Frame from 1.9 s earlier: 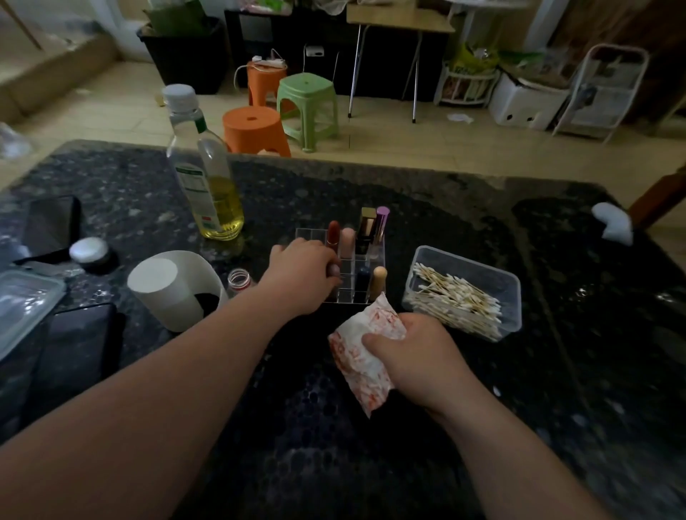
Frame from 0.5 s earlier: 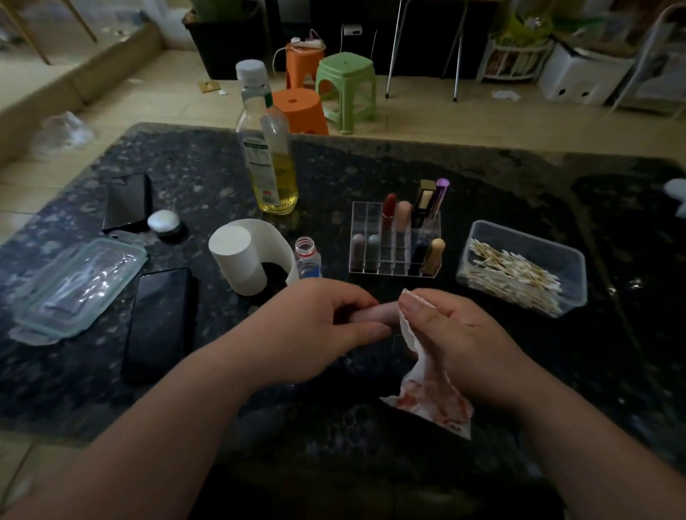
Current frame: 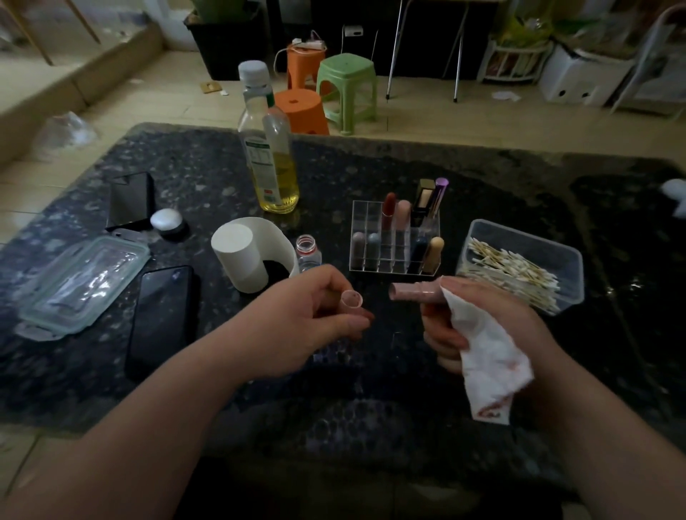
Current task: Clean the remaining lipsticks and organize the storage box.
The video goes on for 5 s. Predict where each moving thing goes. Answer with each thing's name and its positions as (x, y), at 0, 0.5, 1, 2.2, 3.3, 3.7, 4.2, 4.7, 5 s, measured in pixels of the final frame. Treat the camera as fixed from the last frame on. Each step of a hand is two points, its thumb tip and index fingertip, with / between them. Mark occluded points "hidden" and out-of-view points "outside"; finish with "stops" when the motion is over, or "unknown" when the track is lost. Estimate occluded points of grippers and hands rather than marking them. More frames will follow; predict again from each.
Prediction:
stained white tissue: (491, 359) (467, 366) (409, 362) (409, 375) (462, 460) (501, 409) (467, 432) (486, 417) (486, 420)
pink lipstick cap: (350, 300) (373, 279) (361, 308) (357, 329) (411, 412) (431, 382) (435, 380) stops
pink lipstick body: (416, 292) (397, 260) (388, 298) (385, 325) (391, 333) stops
left hand: (363, 323)/(358, 307) (399, 299)/(382, 277) (384, 326)/(361, 301) (374, 347)/(358, 326) (425, 445)/(418, 357) (436, 406)/(442, 360) (439, 363)/(426, 388) (449, 388)/(445, 363) (444, 404)/(432, 359)
right hand: (432, 283)/(411, 310) (410, 288)/(394, 300) (379, 329)/(379, 306) (382, 343)/(388, 334) (450, 405)/(431, 393) (510, 348)/(496, 340) (466, 402)/(434, 388) (456, 404)/(429, 391) (458, 398)/(428, 381)

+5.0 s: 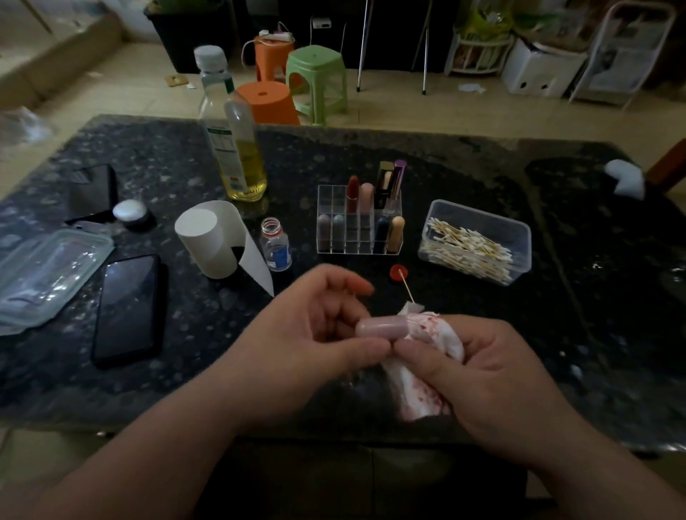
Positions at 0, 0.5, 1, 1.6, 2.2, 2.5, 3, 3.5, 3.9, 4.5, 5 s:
stained white tissue: (422, 359) (404, 359) (405, 347) (425, 352) (432, 353) (445, 341) (425, 349) (424, 349) (431, 375) (424, 356) (410, 339)
pink lipstick cap: (382, 327) (370, 329) (363, 334) (370, 314) (377, 310) (393, 309) (388, 314) (377, 328) (381, 315) (392, 302) (387, 335)
left hand: (388, 350)/(379, 314) (388, 283)/(368, 357) (378, 280)/(385, 349) (380, 325)/(393, 299) (394, 310)/(401, 313) (406, 316)/(398, 289) (386, 301)/(402, 313) (380, 289)/(391, 349) (389, 320)/(408, 316) (385, 312)/(401, 293) (384, 349)/(395, 320)
right hand: (399, 344)/(372, 330) (377, 356)/(351, 333) (389, 368)/(351, 350) (402, 383)/(378, 354) (409, 371)/(387, 357) (424, 353)/(383, 322) (397, 360)/(374, 326) (403, 346)/(363, 335) (404, 364)/(360, 332) (416, 338)/(398, 333) (422, 310)/(406, 250)

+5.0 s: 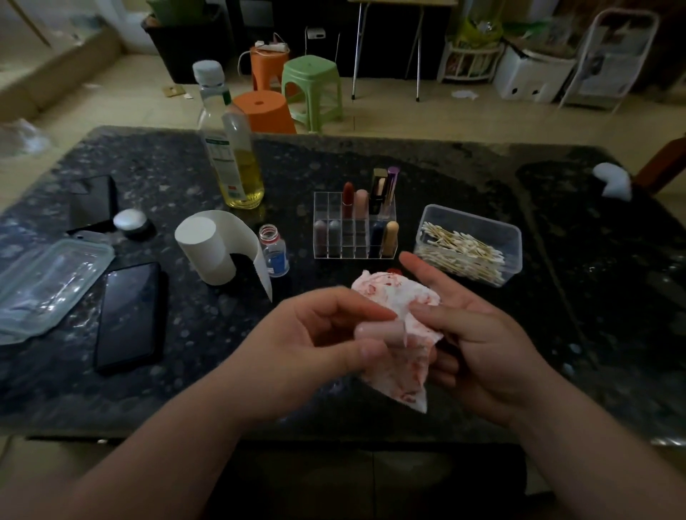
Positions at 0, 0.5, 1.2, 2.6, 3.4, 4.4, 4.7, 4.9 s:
stained white tissue: (403, 338) (363, 368) (325, 362) (320, 343) (336, 328) (373, 356) stops
pink lipstick cap: (381, 333) (352, 329) (335, 314) (325, 296) (340, 288) (379, 308) stops
wooden cotton swab: (400, 289) (400, 289) (386, 261) (385, 261) (368, 236) (429, 282) (436, 264) (433, 268)
left hand: (378, 347)/(388, 319) (361, 337)/(366, 321) (332, 302)/(346, 317) (324, 285)/(342, 301) (342, 283)/(355, 290) (383, 309)/(389, 312) (375, 310)/(388, 309) (376, 310)/(390, 317)
right hand: (414, 310)/(398, 253) (418, 282)/(418, 287) (411, 275)/(406, 284) (409, 267)/(409, 285) (407, 267)/(411, 274) (417, 322)/(427, 325) (420, 307)/(422, 306) (419, 306)/(420, 308)

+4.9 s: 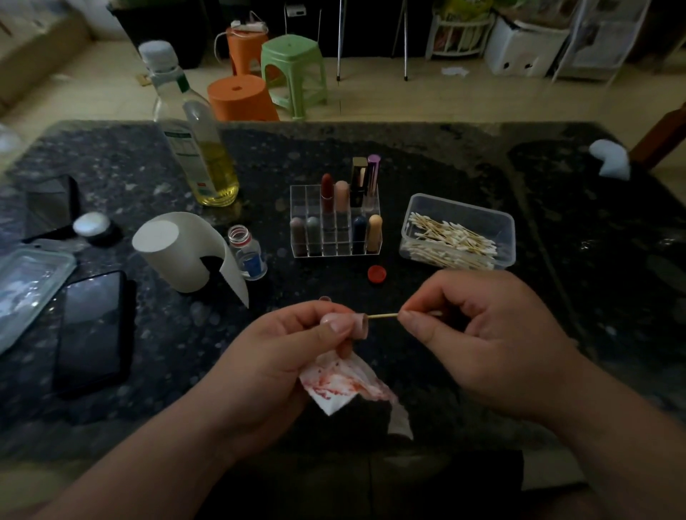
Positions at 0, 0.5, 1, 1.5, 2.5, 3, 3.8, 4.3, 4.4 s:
stained white tissue: (345, 383) (343, 389) (340, 387) (343, 390) (341, 400) (348, 406) (352, 407) stops
pink lipstick cap: (354, 325) (353, 329) (347, 326) (349, 329) (345, 336) (350, 337) (349, 340) stops
wooden cotton swab: (386, 315) (383, 336) (375, 333) (377, 321) (374, 348) (379, 334) (377, 350) (379, 342) (380, 340)
left hand: (348, 327)/(366, 332) (348, 331)/(366, 329) (339, 329)/(359, 329) (344, 329)/(362, 332) (349, 345)/(359, 333) (356, 349)/(364, 329) (357, 350)/(366, 333) (358, 354)/(369, 338) (355, 357)/(368, 338)
right hand: (398, 319)/(398, 325) (398, 338)/(403, 347) (383, 338)/(387, 355) (389, 322)/(393, 339) (380, 350)/(385, 368) (382, 334)/(385, 353) (373, 354)/(383, 369) (376, 345)/(387, 362) (373, 358)/(382, 369)

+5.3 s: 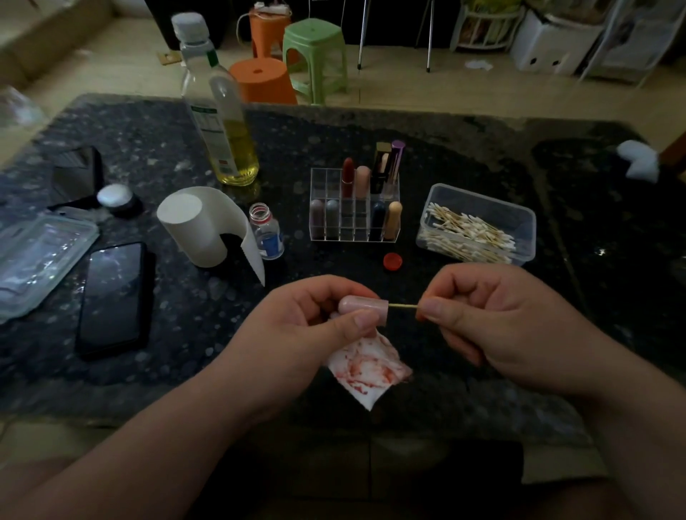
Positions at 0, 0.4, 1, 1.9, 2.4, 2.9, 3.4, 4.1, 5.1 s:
stained white tissue: (367, 367) (351, 361) (346, 362) (344, 355) (394, 349) (433, 300) (398, 326) (376, 365) (356, 369)
pink lipstick cap: (364, 309) (347, 301) (338, 307) (330, 297) (374, 338) (346, 292) (360, 300) (345, 339) (331, 344)
wooden cotton swab: (404, 307) (418, 265) (397, 270) (397, 275) stops
left hand: (372, 316)/(380, 305) (348, 313)/(359, 296) (340, 322)/(352, 303) (341, 311)/(343, 287) (382, 363)/(395, 327) (351, 299)/(360, 285) (343, 291)/(377, 309) (363, 303)/(376, 357) (356, 302)/(348, 356)
right hand: (422, 300)/(424, 322) (433, 274)/(429, 288) (398, 281)/(400, 287) (352, 259)/(342, 302) (379, 313)/(351, 305) (423, 282)/(413, 280) (393, 318)/(358, 295) (364, 364)/(351, 389) (358, 399)/(315, 361)

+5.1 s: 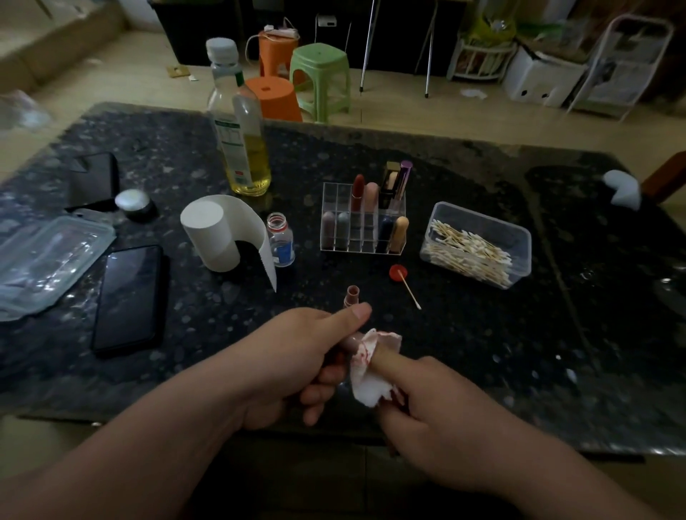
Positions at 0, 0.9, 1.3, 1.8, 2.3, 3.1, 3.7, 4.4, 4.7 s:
stained white tissue: (373, 367) (387, 349) (409, 358) (398, 344) (423, 321) (436, 274) (444, 297) (437, 299) (449, 300)
pink lipstick cap: (352, 342) (363, 331) (362, 325) (371, 335) (300, 310) hidden hidden hidden hidden
pink lipstick body: (352, 296) (352, 296) (352, 296) (352, 296) (352, 296) (352, 296) (364, 285) (425, 270) (427, 272)
left hand: (375, 304)/(367, 354) (379, 305)/(384, 354) (386, 343)/(375, 319) (377, 331)/(382, 337) (317, 315)/(317, 311) (354, 318)/(318, 268) (359, 304)/(352, 291) (405, 308)/(416, 305) (395, 313)/(416, 306)
right hand: (375, 394)/(336, 358) (373, 399)/(338, 356) (433, 395)/(361, 370) (381, 385)/(355, 362) (435, 285)/(393, 278) (435, 269)/(423, 305) (467, 268)/(455, 298) (436, 278)/(397, 274) (454, 292)/(404, 279)

